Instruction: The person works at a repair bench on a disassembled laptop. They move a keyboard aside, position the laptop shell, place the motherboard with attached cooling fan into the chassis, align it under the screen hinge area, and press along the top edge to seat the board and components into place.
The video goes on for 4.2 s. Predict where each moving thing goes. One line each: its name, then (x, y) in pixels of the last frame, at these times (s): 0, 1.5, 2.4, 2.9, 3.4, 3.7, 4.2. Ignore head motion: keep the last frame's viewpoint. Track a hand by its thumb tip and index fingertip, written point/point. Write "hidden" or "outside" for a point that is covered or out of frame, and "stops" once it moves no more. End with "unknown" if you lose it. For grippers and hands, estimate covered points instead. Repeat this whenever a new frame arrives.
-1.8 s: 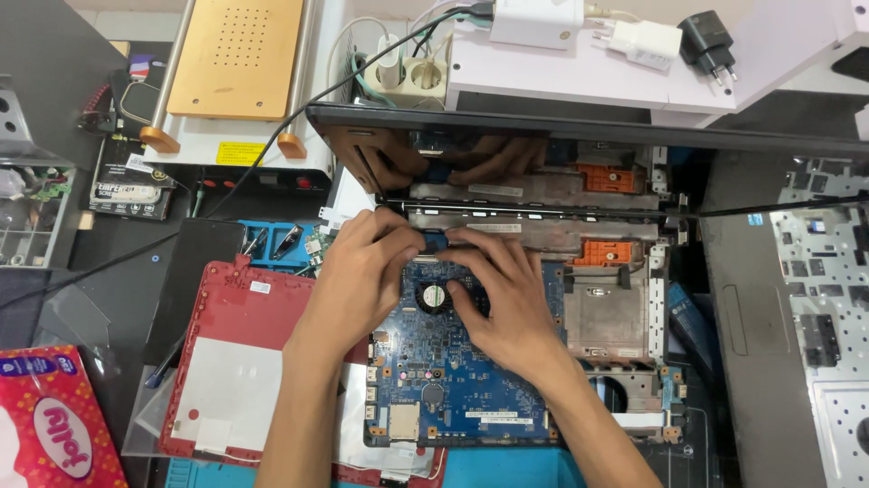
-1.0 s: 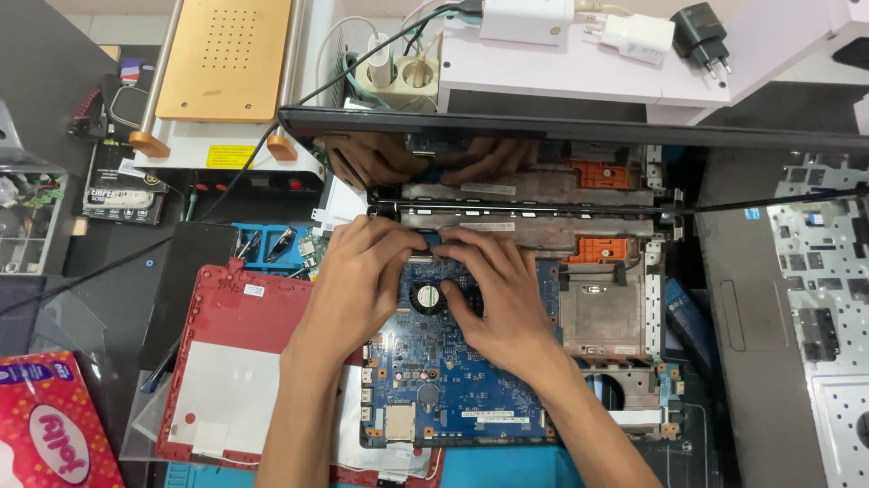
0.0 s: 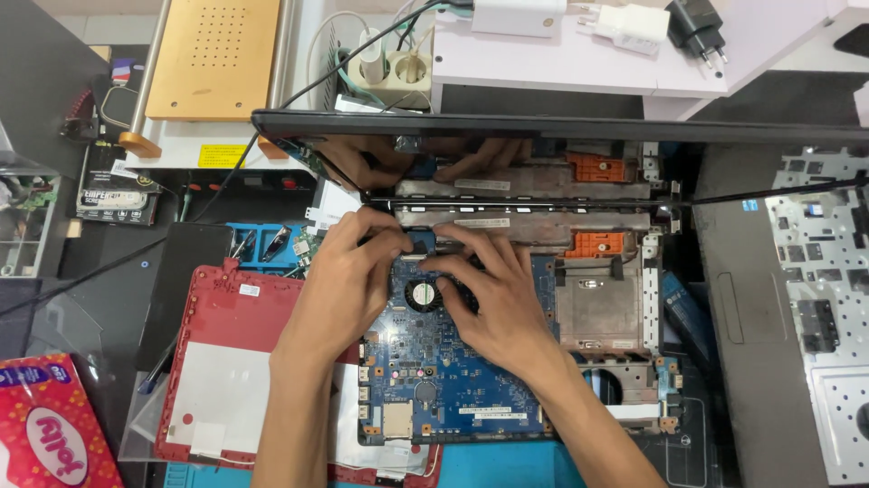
left hand: (389, 256)/(404, 245) (372, 272)/(387, 235) (374, 287)/(386, 238) (378, 278)/(386, 225) (382, 275)/(388, 221) (374, 268)/(390, 217) (378, 263)/(386, 214)

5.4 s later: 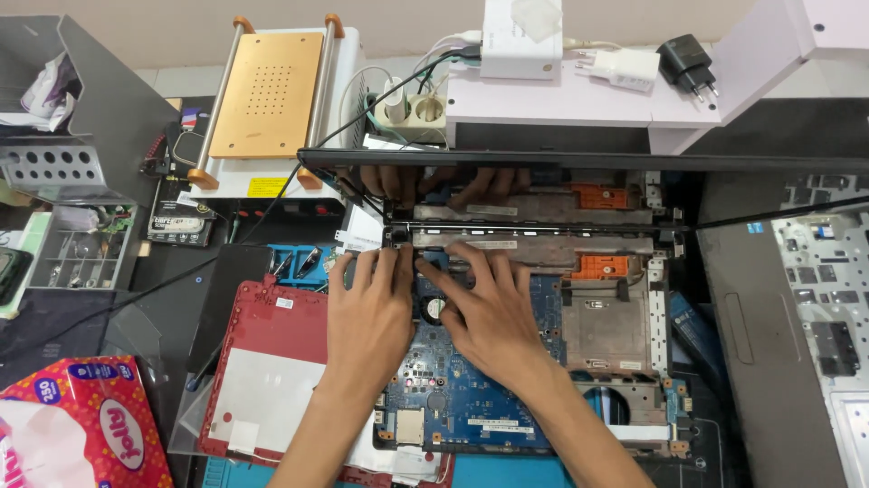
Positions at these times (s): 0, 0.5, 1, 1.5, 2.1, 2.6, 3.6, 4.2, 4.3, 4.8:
open laptop with black screen: (543, 202) (543, 202) (543, 202) (543, 202) (549, 197) (542, 187) (541, 183) (542, 181) (539, 178) (539, 189)
left hand: (400, 291)/(403, 242) (391, 295)/(405, 239) (400, 275)/(401, 242) (376, 287)/(401, 230) (386, 280)/(409, 238) (381, 263)/(393, 245) (409, 236)/(385, 222) (410, 238)/(393, 225) (412, 235)/(398, 217) (407, 234)/(394, 213)
right hand: (450, 311)/(424, 266) (448, 311)/(423, 266) (448, 310)/(423, 267) (448, 310)/(421, 267) (448, 310)/(419, 259) (441, 313)/(414, 257) stops

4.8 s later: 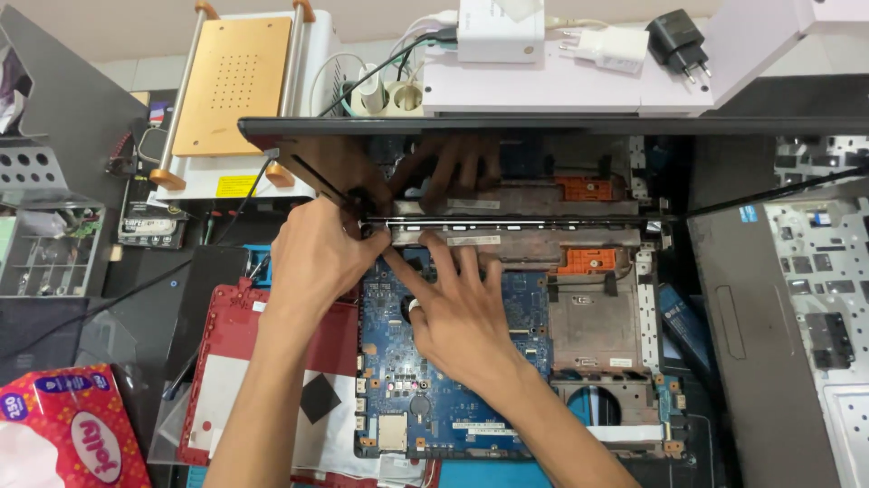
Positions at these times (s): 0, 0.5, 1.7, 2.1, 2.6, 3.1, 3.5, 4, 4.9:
open laptop with black screen: (519, 183) (520, 185) (521, 181) (499, 180) stops
black display cable with blue tab: (411, 253) (412, 253) (409, 254) (404, 256) (382, 275) stops
left hand: (382, 234)/(369, 212) (389, 234)/(377, 203) (377, 246)/(369, 228) (377, 247)/(363, 238) (376, 295)/(364, 273) (380, 302)/(369, 280) (388, 310)/(364, 271) (384, 302)/(368, 280) (371, 310)/(367, 274)
right hand: (422, 309)/(391, 250) (425, 308)/(393, 252) (419, 309)/(393, 258) (416, 311)/(397, 262) (416, 313)/(383, 250) (429, 300)/(381, 245) (420, 293)/(383, 234) (415, 295)/(380, 237) (426, 295)/(386, 233)

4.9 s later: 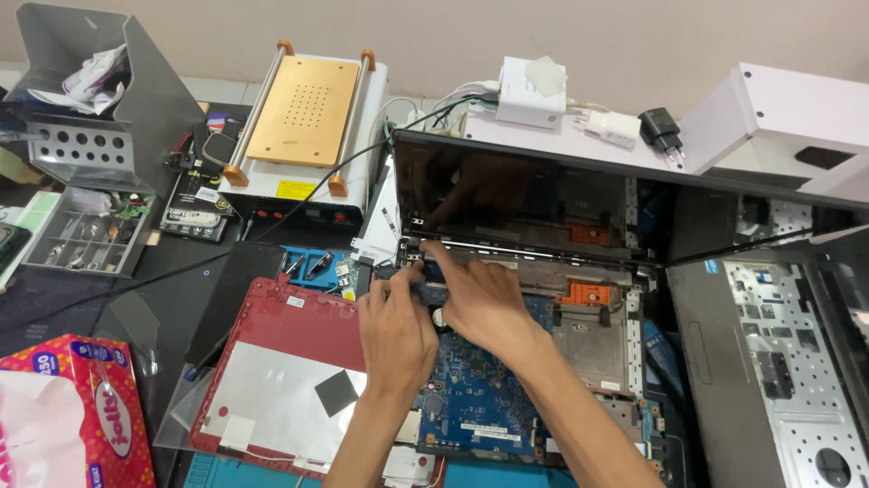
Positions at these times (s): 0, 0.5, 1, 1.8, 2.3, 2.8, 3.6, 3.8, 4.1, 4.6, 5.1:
black display cable with blue tab: (430, 271) (434, 273) (433, 273) (435, 274) (435, 276) (434, 270) (436, 269) (435, 268) (444, 265) stops
left hand: (415, 303)/(417, 270) (420, 309)/(418, 269) (414, 305)/(414, 262) (418, 306)/(416, 260) (420, 306)/(416, 263) (421, 306)/(414, 262) (423, 299)/(418, 254) (422, 297)/(416, 252) (423, 298)/(422, 250) stops
right hand: (459, 299)/(432, 241) (464, 299)/(434, 245) (461, 293)/(431, 242) (464, 300)/(437, 241) (463, 302)/(432, 249) (463, 291)/(429, 248) (464, 290)/(442, 245) (464, 297)/(441, 254) (462, 301)/(441, 263) stops

